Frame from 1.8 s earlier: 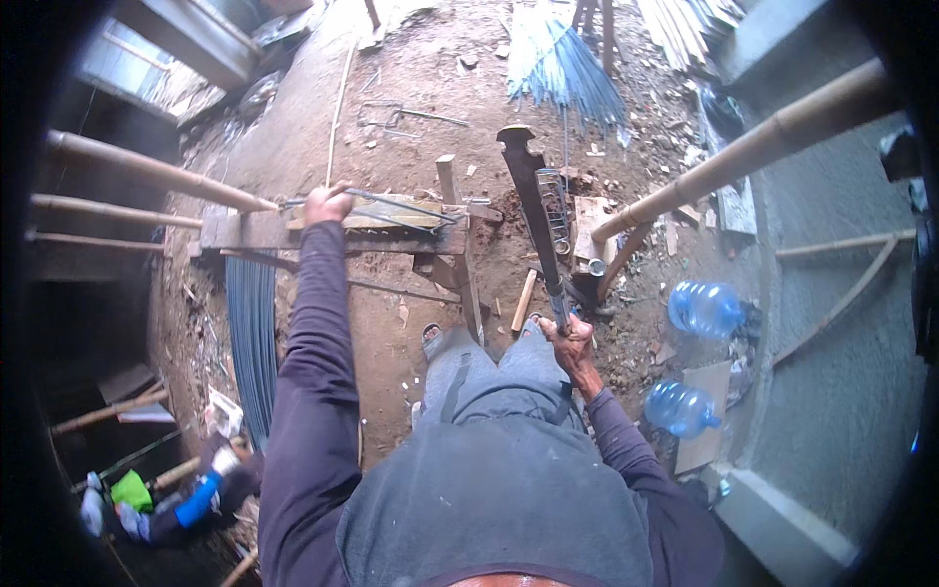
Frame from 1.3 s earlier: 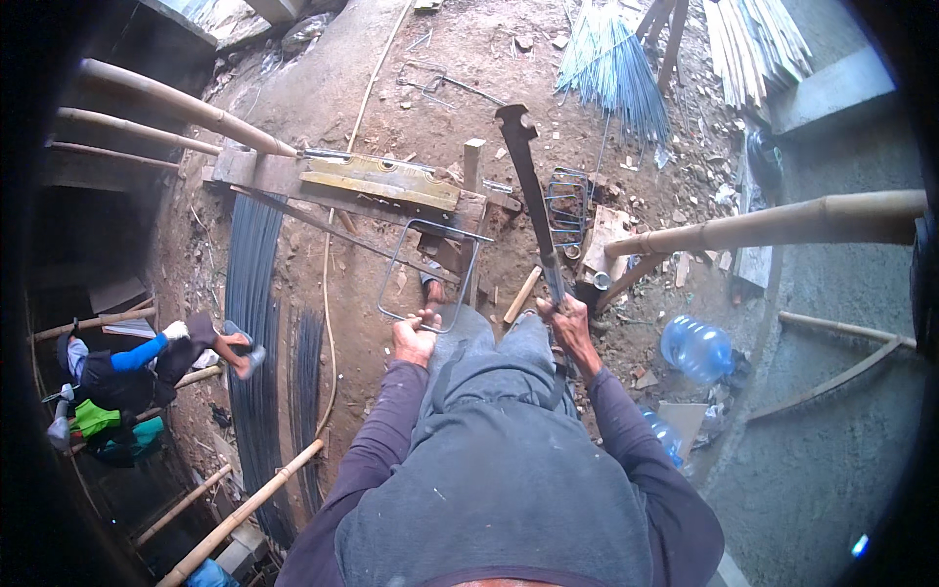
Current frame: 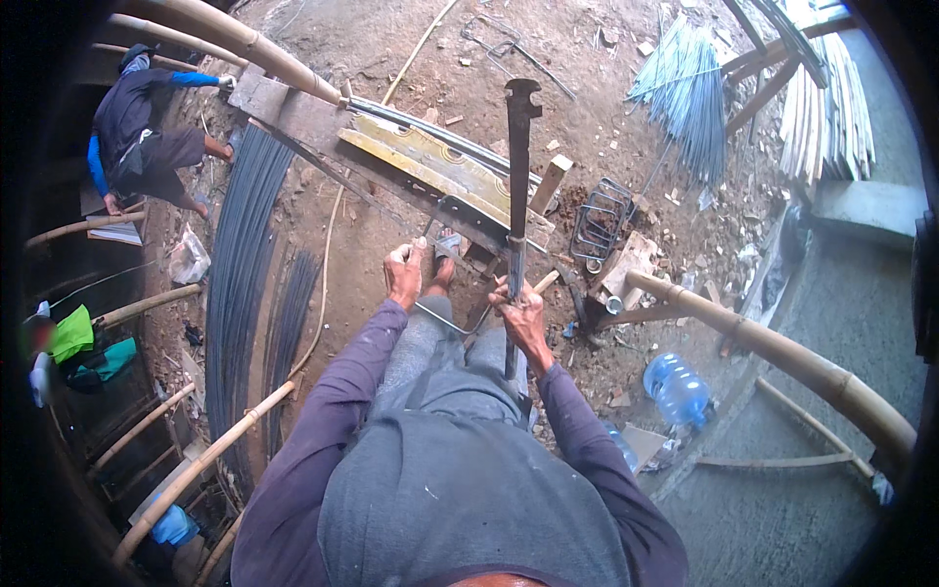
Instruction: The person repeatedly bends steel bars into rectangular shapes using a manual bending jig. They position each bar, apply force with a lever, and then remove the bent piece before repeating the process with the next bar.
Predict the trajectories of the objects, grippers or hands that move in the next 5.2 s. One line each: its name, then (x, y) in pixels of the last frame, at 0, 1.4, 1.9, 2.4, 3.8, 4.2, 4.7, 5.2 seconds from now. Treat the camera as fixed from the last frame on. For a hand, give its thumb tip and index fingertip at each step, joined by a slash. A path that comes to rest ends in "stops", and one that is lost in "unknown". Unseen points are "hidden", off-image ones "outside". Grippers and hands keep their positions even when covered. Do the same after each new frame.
rectangular bent steel stirrup: (456, 304) (456, 278) (463, 280) (453, 283) stops
long metal bending lever: (516, 235) (604, 261) (582, 340) (599, 323) (630, 196) (631, 201) (629, 212) (621, 262)
left hand: (421, 241)/(418, 264) (438, 216)/(412, 226) (435, 210)/(419, 222) (473, 213)/(420, 215) stops
right hand: (493, 299)/(500, 289) (582, 328)/(592, 323) (588, 394)/(605, 399) (623, 371)/(638, 372) (672, 164)/(672, 160) (673, 171)/(672, 167) (662, 187)/(669, 184) (659, 267)/(662, 264)

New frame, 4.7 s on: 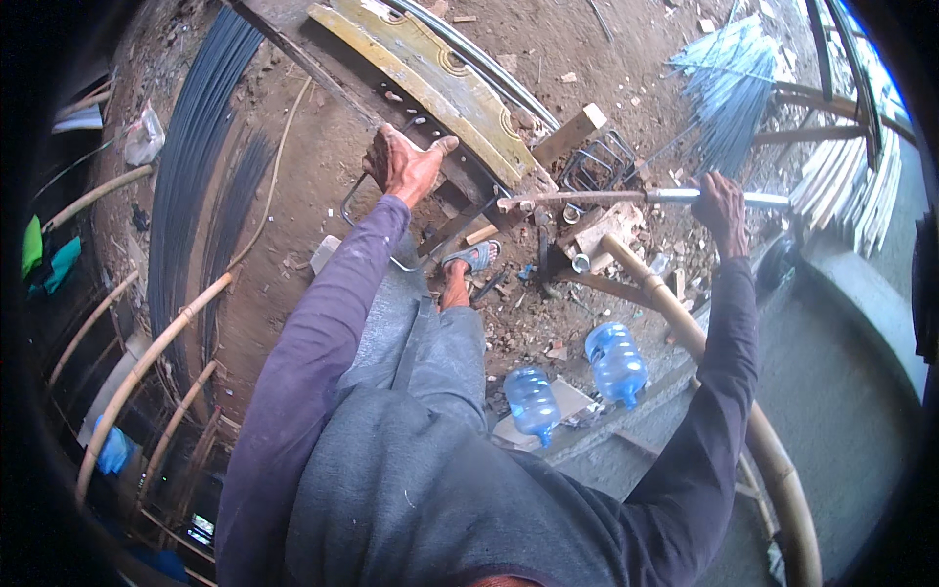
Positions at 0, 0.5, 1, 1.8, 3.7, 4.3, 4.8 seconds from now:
rectangular bent steel stirrup: (408, 217) (408, 214) (411, 194) (440, 163) (460, 252) (595, 192) (592, 149)
long metal bending lever: (646, 195) (612, 240) (539, 299) (516, 340) (453, 363) (551, 253) (505, 292)
left hand: (454, 141)/(381, 126) (459, 136)/(386, 121) (462, 130)/(388, 107) (425, 121)/(414, 120) (511, 266)/(511, 259) (636, 189)/(630, 194) (631, 178)/(628, 175)
right hand: (694, 186)/(702, 187) (652, 261)/(656, 260) (557, 338)/(558, 348) (513, 382)/(514, 384) (424, 382)/(424, 389) (532, 272)/(526, 285) (497, 297)/(485, 312)

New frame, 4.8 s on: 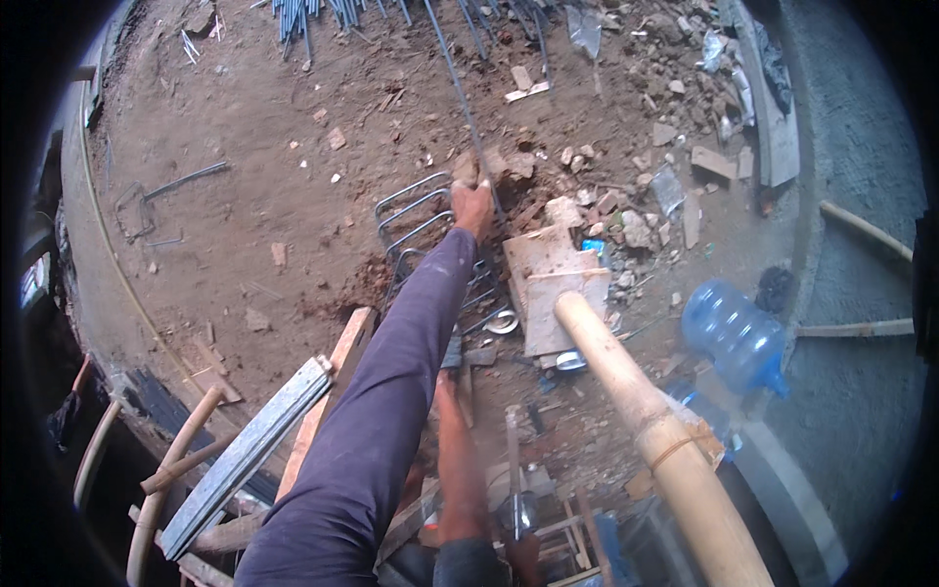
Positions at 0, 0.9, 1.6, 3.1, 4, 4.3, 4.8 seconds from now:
long metal bending lever: (516, 492) (529, 209) (589, 92) (590, 98) (590, 98) (593, 104) (592, 116)
bunch of straight steel rods: hidden hidden hidden outside (422, 53) (416, 78) (410, 53)
left hand: (484, 183)/(478, 182) (284, 178)/(283, 165) (369, 83)/(361, 85) outside (448, 81)/(459, 104) (434, 88)/(435, 114) (429, 76)/(431, 109)
right hand: (502, 527)/(512, 533) (510, 265)/(520, 280) (583, 116)/(603, 108) (530, 99)/(549, 78) (525, 97)/(547, 74) (579, 130)/(612, 121) (577, 158)/(589, 167)

